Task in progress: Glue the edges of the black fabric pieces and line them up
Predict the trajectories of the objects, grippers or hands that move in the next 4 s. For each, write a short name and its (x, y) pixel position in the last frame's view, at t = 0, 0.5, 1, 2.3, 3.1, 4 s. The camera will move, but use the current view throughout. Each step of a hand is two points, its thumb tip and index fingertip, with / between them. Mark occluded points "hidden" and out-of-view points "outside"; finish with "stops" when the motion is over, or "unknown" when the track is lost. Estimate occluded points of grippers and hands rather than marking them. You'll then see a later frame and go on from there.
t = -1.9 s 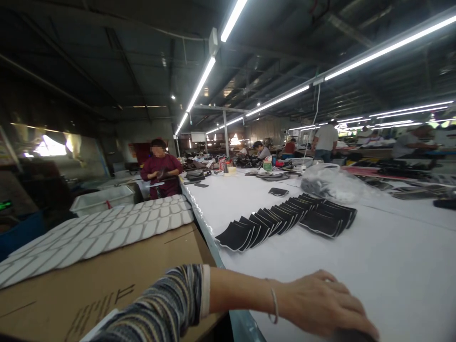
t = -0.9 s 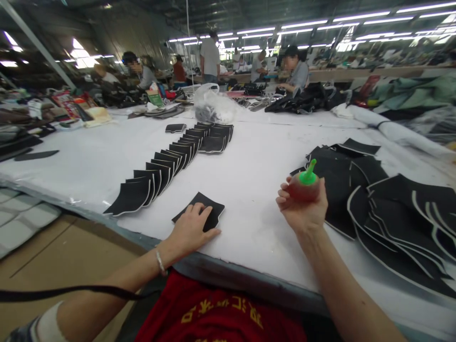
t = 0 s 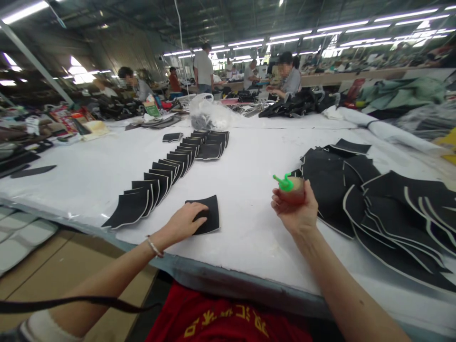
glue squeeze bottle with green nozzle: (291, 192) (280, 192) (281, 193) (227, 191) (229, 194) (224, 204)
black fabric piece: (204, 215) (203, 213) (196, 207) stops
left hand: (203, 217)/(207, 211) (217, 213)/(209, 205) (206, 212)/(207, 212) (202, 209)/(212, 203) stops
right hand: (307, 179)/(284, 184) (287, 184)/(281, 184) (287, 186)/(281, 185) (218, 198)/(227, 180) (220, 198)/(232, 184) (216, 210)/(226, 194)

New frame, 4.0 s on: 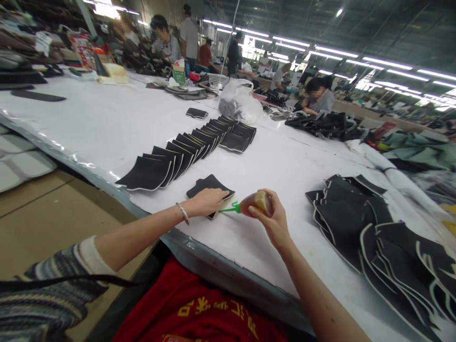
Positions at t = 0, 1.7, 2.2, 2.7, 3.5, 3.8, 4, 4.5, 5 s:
glue squeeze bottle with green nozzle: (255, 204) (364, 211) outside outside (433, 238) (411, 228) (358, 207) (318, 203) (318, 202)
black fabric piece: (210, 194) hidden (233, 145) stops
black fabric piece: hidden hidden hidden hidden (335, 227) (258, 202) (234, 204) (231, 200) (230, 200)
right hand: (248, 209)/(258, 195) (393, 209)/(353, 193) outside outside unknown

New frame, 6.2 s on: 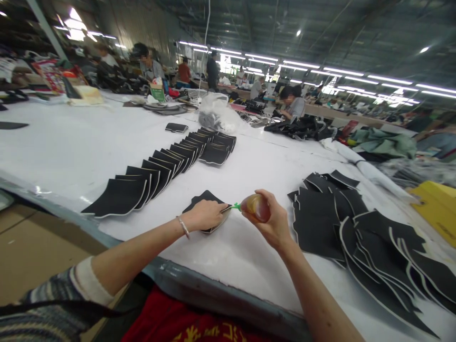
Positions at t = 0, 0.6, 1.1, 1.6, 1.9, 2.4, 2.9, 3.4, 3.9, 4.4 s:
glue squeeze bottle with green nozzle: (255, 207) (258, 206) (261, 205) (253, 219) (252, 222) (253, 219) (259, 210) (261, 208) (255, 223) (280, 212)
left hand: (220, 213)/(228, 206) (221, 217)/(227, 206) (219, 218)/(226, 206) (220, 218)/(225, 207) (220, 219)/(226, 208) (220, 219)/(226, 207) (218, 219)/(223, 216) (218, 217)/(225, 207) stops
right hand: (244, 212)/(255, 194) (249, 210)/(259, 194) (253, 208)/(263, 197) (247, 220)/(255, 205) (246, 223)/(253, 207) (248, 224)/(254, 207) (252, 215)/(260, 199) (254, 211)/(264, 197) (252, 224)/(258, 213) (285, 201)/(280, 200)

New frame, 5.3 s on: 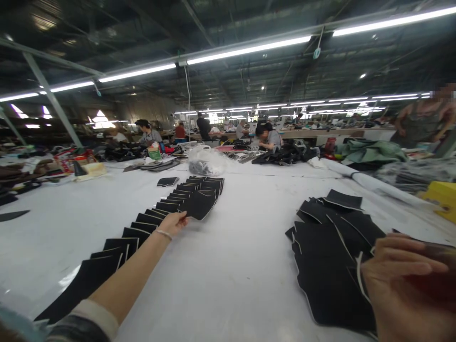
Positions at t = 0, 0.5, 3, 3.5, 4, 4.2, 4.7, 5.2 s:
glue squeeze bottle with green nozzle: (393, 287) outside hidden hidden (299, 259) (287, 266) (242, 280) (229, 283)
black fabric piece: (198, 227) (199, 206) stops
black fabric piece: (331, 280) (331, 280) (187, 294) (189, 291) (186, 287) (186, 287) (183, 283) (182, 284)

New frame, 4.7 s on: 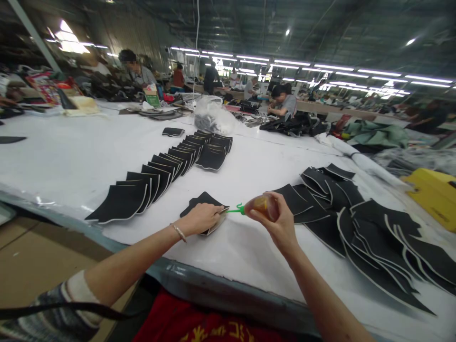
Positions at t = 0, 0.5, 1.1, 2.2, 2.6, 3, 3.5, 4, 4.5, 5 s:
glue squeeze bottle with green nozzle: (261, 208) (250, 209) (258, 204) (256, 208) (252, 216) (247, 224) (258, 211) (257, 214) (253, 221) (336, 214)
black fabric piece: (204, 210) (203, 210) (204, 210) (204, 212) (206, 212) (205, 213) (206, 210) (206, 211) (209, 212) (217, 210)
left hand: (218, 213)/(224, 210) (219, 214)/(225, 210) (219, 217)/(224, 210) (219, 217)/(224, 207) (219, 217)/(223, 208) (218, 218)/(223, 210) (219, 218)/(224, 210) (219, 217)/(223, 208) (218, 214)/(222, 208) (207, 196)/(197, 197)
right hand: (252, 211)/(265, 196) (241, 213)/(251, 196) (247, 208)/(260, 196) (247, 213)/(257, 200) (243, 222)/(252, 206) (242, 228)/(249, 210) (249, 218)/(257, 201) (250, 218)/(258, 202) (254, 219)/(254, 210) (354, 207)/(322, 197)

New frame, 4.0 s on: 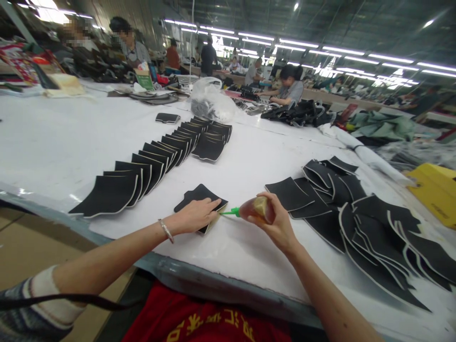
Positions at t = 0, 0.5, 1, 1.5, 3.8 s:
glue squeeze bottle with green nozzle: (256, 210) (252, 217) (341, 210) (446, 239) (271, 210)
black fabric piece: (201, 205) (205, 206) (223, 202) (223, 148) (205, 153)
black fabric piece: (289, 195) (289, 195) (289, 195) (289, 195) (210, 205)
left hand: (215, 211)/(220, 201) (214, 208)/(219, 201) (203, 189)/(192, 190) (202, 159)/(200, 157) (223, 213)/(230, 206)
right hand: (249, 214)/(257, 197) (253, 215)/(253, 205) (361, 204)/(327, 191) outside/(429, 211) (260, 214)/(274, 195)

